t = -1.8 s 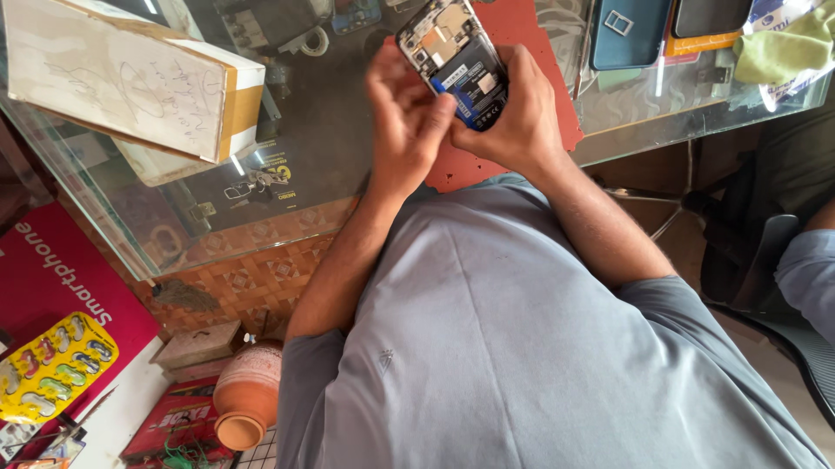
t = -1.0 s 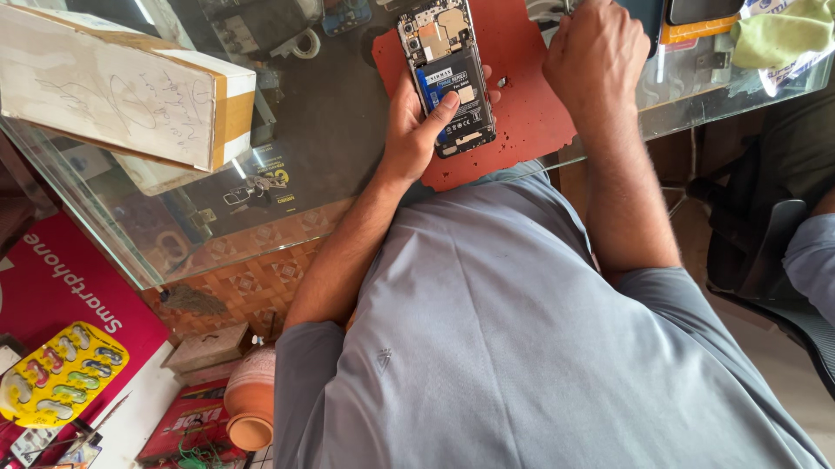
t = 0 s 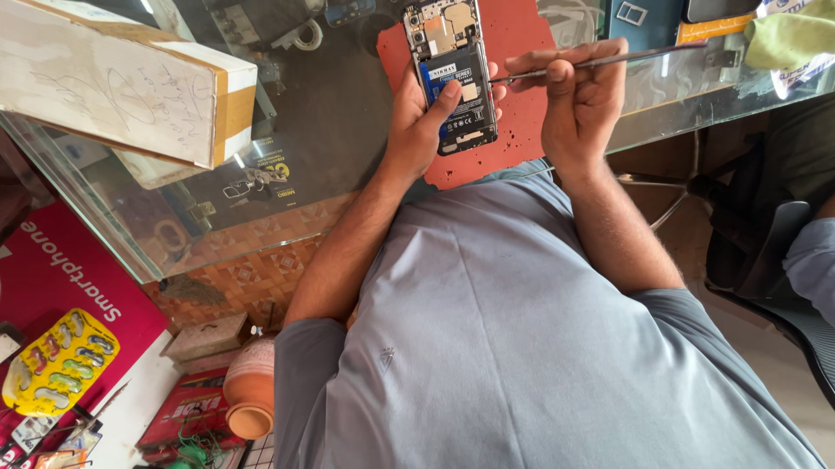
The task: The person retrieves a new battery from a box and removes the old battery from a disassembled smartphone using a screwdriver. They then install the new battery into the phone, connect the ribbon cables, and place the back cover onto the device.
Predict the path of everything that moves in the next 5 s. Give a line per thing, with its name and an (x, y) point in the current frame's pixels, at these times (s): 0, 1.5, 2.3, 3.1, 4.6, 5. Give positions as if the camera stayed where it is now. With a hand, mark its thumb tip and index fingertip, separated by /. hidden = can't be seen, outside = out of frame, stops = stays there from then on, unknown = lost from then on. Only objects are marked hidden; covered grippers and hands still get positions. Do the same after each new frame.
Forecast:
opened smartphone chassis: (450, 73) (455, 78) (435, 63) (462, 68) stops
black and blue phone battery: (457, 94) (449, 97) (437, 94) (496, 73) (491, 85) (501, 69)
thin metal screwdriver: (598, 61) (544, 58) (599, 14) stops
left hand: (454, 83)/(460, 54) (482, 120)/(441, 37) (441, 134)/(405, 34) (496, 80)/(492, 36) (465, 73)/(473, 54) (481, 87)/(490, 72)
right hand: (560, 60)/(569, 57) (534, 61)/(521, 68) (455, 176)/(466, 84) (495, 85)/(508, 66) (509, 86)/(508, 75) (517, 79)/(523, 80)

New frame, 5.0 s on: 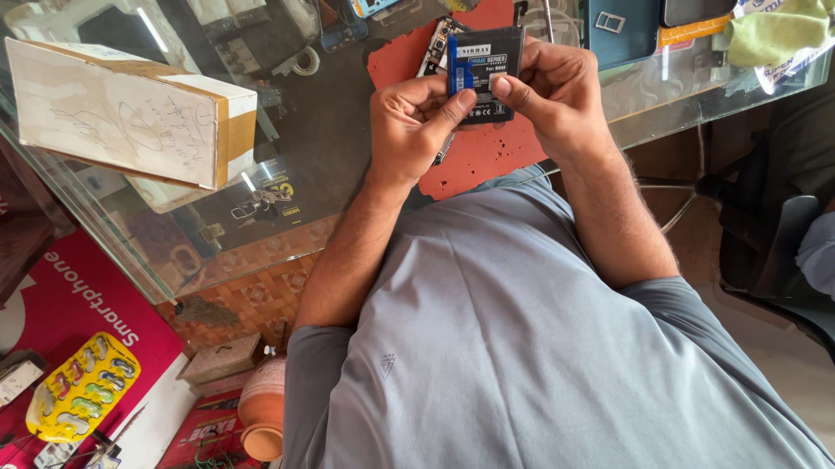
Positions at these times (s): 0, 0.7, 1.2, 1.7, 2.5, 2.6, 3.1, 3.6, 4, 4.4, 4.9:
opened smartphone chassis: (444, 81) (444, 81) (457, 83) (451, 76) (467, 81) stops
black and blue phone battery: (483, 77) (494, 72) (552, 48) (514, 69) (505, 83) (505, 84) (499, 85) (490, 89) (489, 90) (485, 85) (487, 70)
left hand: (465, 95)/(472, 81) (478, 70)/(484, 56) (486, 102)/(427, 38) (479, 91)/(410, 27) (445, 53)/(424, 44) (444, 54)/(424, 46) (444, 56)/(422, 48) (482, 92)/(483, 84) (467, 77)/(479, 71) (469, 80)/(478, 79) (474, 89)/(478, 88)
right hand: (499, 86)/(505, 86) (511, 79)/(511, 75) (572, 47)/(566, 47) (537, 69)/(553, 33) (527, 81)/(535, 54) (527, 82)/(535, 54) (524, 84)/(530, 54) (501, 89)/(506, 83) (512, 91)/(510, 78) (511, 81)/(504, 60) (515, 121)/(527, 111)

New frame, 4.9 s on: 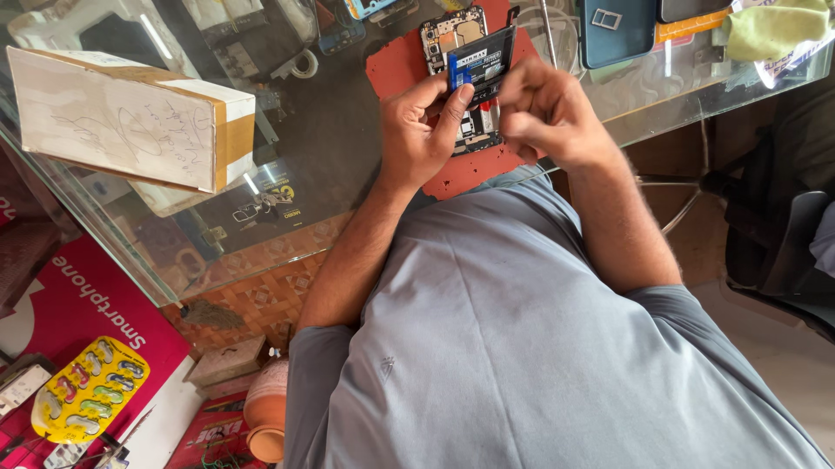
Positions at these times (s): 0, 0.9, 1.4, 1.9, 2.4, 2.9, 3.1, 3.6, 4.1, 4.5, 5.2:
black and blue phone battery: (479, 70) (480, 87) (481, 79) (453, 84) (460, 96) (544, 55) (543, 60) (558, 60) (563, 60) (557, 63) (531, 80)
left hand: (466, 89)/(471, 89) (455, 87)/(469, 95) (450, 80)/(449, 54) (458, 89)/(463, 65) (463, 94)/(467, 69) (431, 85)/(422, 60) (441, 79)/(433, 57) (442, 64)/(428, 58) (468, 98)/(478, 83) (495, 114)/(487, 91) (443, 89)/(435, 59)
right hand: (508, 120)/(520, 111) (508, 84)/(505, 78) (505, 84)/(514, 78) (495, 85)/(510, 52) (482, 96)/(475, 75) (570, 41)/(565, 39) (565, 44)/(561, 42) (582, 39)/(578, 44) (590, 37)/(586, 46) (582, 42)/(576, 45) (543, 72)/(551, 69)

